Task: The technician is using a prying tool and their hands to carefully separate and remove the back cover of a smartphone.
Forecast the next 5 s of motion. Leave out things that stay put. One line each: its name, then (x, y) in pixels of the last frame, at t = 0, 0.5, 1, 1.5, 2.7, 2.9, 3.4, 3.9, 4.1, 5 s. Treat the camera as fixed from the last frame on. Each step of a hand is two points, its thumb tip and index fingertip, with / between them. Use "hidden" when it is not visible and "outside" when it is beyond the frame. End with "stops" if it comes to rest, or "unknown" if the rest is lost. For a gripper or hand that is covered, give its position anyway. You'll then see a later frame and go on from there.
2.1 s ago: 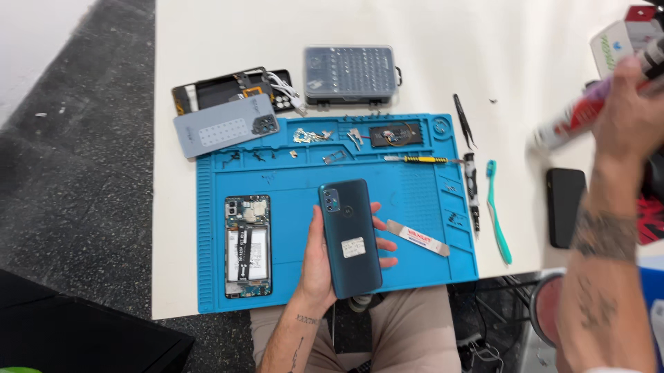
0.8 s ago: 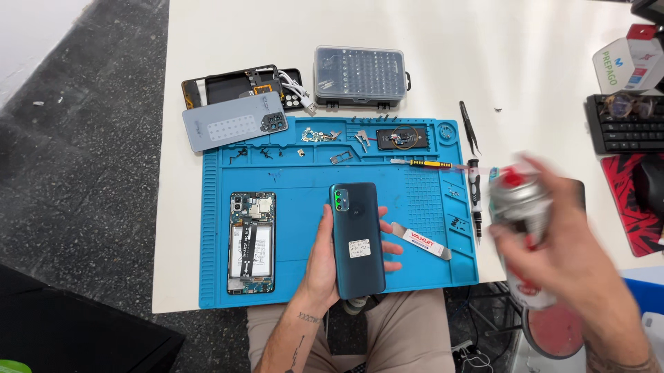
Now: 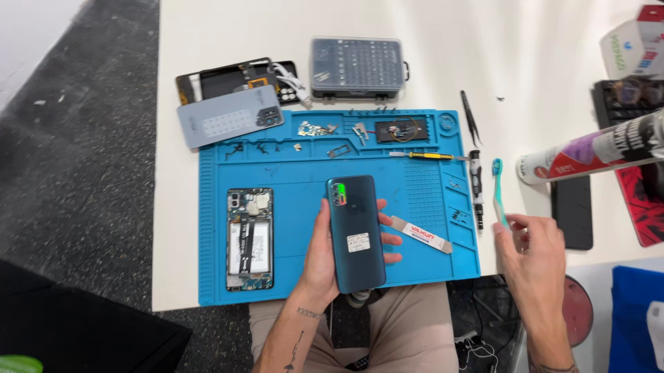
turquoise toothbrush: (500, 207) (406, 201) (397, 196) (409, 182) (393, 190) (398, 186) (461, 165) (390, 248) (472, 224) (525, 216)
flat metal pry tool: (421, 235) (421, 235) (421, 235) (421, 235) (421, 235) (421, 235) (421, 235) (421, 235) (421, 235) (415, 259)
left hand: (325, 201)/(386, 202) (322, 203)/(383, 213) (329, 200)/(388, 220) (328, 202)/(388, 230) (332, 203)/(388, 231) (337, 203)/(393, 235) (327, 204)/(385, 202) (333, 210)/(384, 207) (329, 209)/(381, 205) (375, 242)/(339, 195)
right hand: (499, 229)/(506, 219) (450, 212)/(398, 199) (439, 188)/(389, 196) (438, 177)/(394, 186) (413, 187)/(377, 188) (414, 187)/(382, 184) (480, 183)/(461, 155) (402, 271)/(389, 237) (470, 242)/(460, 211) (398, 243)/(398, 243)

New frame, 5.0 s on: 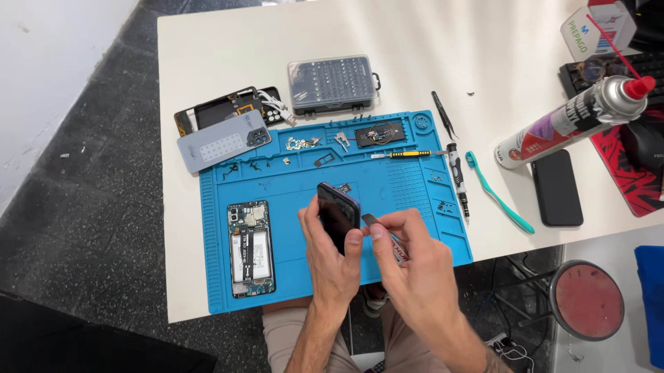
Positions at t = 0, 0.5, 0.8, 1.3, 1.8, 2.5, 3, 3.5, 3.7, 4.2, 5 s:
dark teal smartphone: (338, 218) (344, 219) (346, 222) (332, 223) (327, 224) (315, 230) (308, 231) (308, 233) (306, 229) (307, 231) (312, 228)
flat metal pry tool: (392, 242) (396, 240) (395, 239) (376, 271) (373, 278) (368, 298) (375, 290) (376, 286) hidden hidden hidden
left hand: (354, 231)/(323, 196) (372, 232)/(324, 197) (373, 233)/(325, 202) (333, 227)/(314, 201) (321, 222)/(308, 201) (301, 220)/(301, 205) (291, 214)/(303, 209) (307, 221)/(287, 210) (318, 218)/(288, 213) (314, 222)/(288, 212) (327, 225)/(295, 201)
right hand: (376, 230)/(379, 232) (381, 227)/(386, 232) (382, 230)/(380, 226) (362, 265)/(366, 259) (360, 275)/(357, 257) (355, 290)/(358, 288) (359, 283)/(362, 276) (361, 282)/(363, 284) (359, 277)/(366, 281) (360, 274)/(362, 273) (363, 268)/(364, 265)

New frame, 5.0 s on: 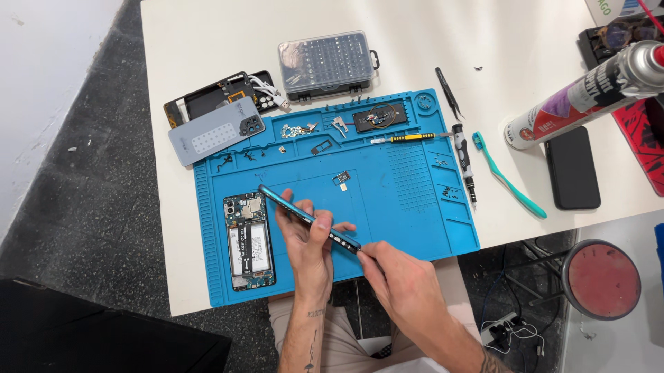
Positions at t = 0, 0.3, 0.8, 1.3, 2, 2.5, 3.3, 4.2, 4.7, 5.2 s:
dark teal smartphone: (309, 220) (310, 222) (321, 226) (326, 232) (328, 234) (340, 228) (337, 225) stops
left hand: (324, 216)/(291, 192) (329, 221)/(298, 190) (336, 230)/(313, 188) (335, 261)/(333, 188) (329, 266)/(333, 187) (344, 250)/(339, 185) (317, 231)/(350, 210) (315, 231)/(343, 205) (314, 228)/(348, 209) (312, 227)/(347, 208)
right hand: (362, 260)/(363, 256) (362, 260)/(353, 237) (368, 256)/(367, 240) (331, 281)/(328, 221) (336, 285)/(326, 222) (347, 269)/(337, 214) (337, 261)/(332, 208) (334, 261)/(333, 204) (330, 262)/(335, 205) (326, 261)/(332, 203)

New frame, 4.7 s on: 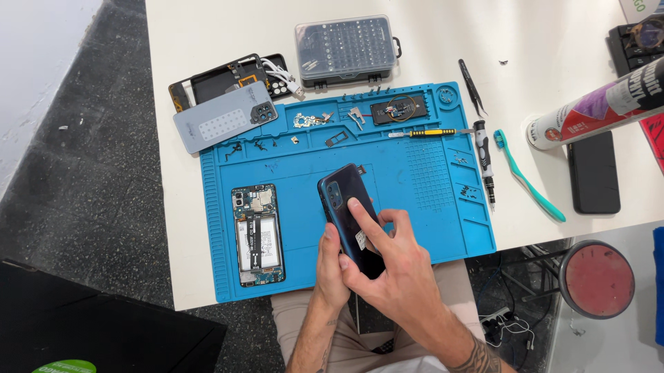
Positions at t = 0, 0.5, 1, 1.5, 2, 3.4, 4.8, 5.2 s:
dark teal smartphone: (354, 220) (352, 222) (353, 219) (355, 219) (355, 217) (354, 221) (330, 237) (337, 244)
yellow and black spudger: (431, 133) (431, 133) (431, 133) (431, 133) (431, 133) (431, 133) (416, 170) (389, 195)
left hand: (330, 226)/(364, 206) (328, 225)/(364, 205) (328, 224)/(354, 209) (330, 221)/(358, 212) (332, 221)/(365, 212) (330, 217)/(356, 205) (323, 223)/(353, 190) (326, 224)/(363, 205)
right hand: (346, 261)/(353, 203) (344, 261)/(351, 201) (343, 261)/(351, 199) (350, 255)/(350, 199) (350, 256)/(350, 199) (339, 263)/(350, 199) (437, 177)/(415, 165) (405, 187)/(411, 187)

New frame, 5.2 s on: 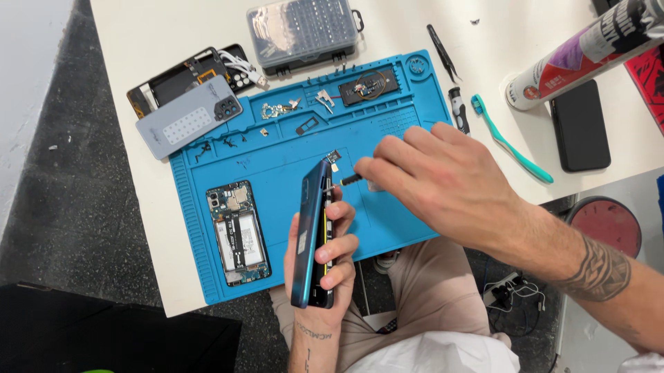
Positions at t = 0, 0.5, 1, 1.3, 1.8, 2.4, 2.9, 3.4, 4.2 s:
dark teal smartphone: (312, 234) (311, 240) (331, 226) (339, 229) (348, 228) (352, 206) (357, 196) (356, 187) (357, 184)
yellow and black spudger: (355, 178) (339, 182) (377, 182) (400, 194) (403, 264) (420, 223) (436, 184) (448, 226) hidden
left hand: (300, 216)/(335, 192) (301, 214)/(335, 195) (311, 202)/(310, 198) (319, 203)/(331, 194) (323, 204)/(328, 192) (347, 242)/(322, 225) (348, 228)/(345, 211) (347, 220)/(346, 204) (351, 216)/(347, 200)
right hand: (369, 168)/(375, 168) (363, 173)/(356, 165) (395, 185)/(357, 180) (416, 205)/(380, 193) (381, 287)/(360, 238) (390, 223)/(369, 195) (413, 185)/(404, 167) (476, 250)/(475, 232) (406, 220)/(401, 200)

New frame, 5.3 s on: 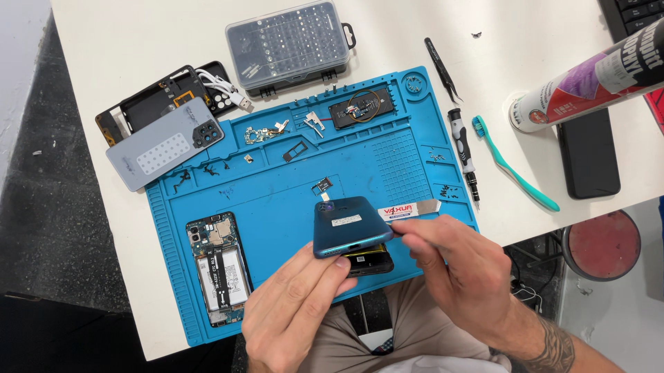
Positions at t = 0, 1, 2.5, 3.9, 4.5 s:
dark teal smartphone: (352, 234) (351, 233) (339, 229) (341, 232) (332, 234)
yellow and black spudger: (398, 234) (396, 233) (388, 223) (392, 210) (388, 212)
left hand: (349, 273)/(344, 261) (349, 272)/(342, 260) (334, 263)/(327, 255) (338, 274)/(330, 255) (325, 279)/(317, 258)
right hand: (414, 239)/(402, 227) (409, 243)/(393, 222) (417, 238)/(399, 227) (427, 213)/(401, 211) (424, 218)/(403, 211)

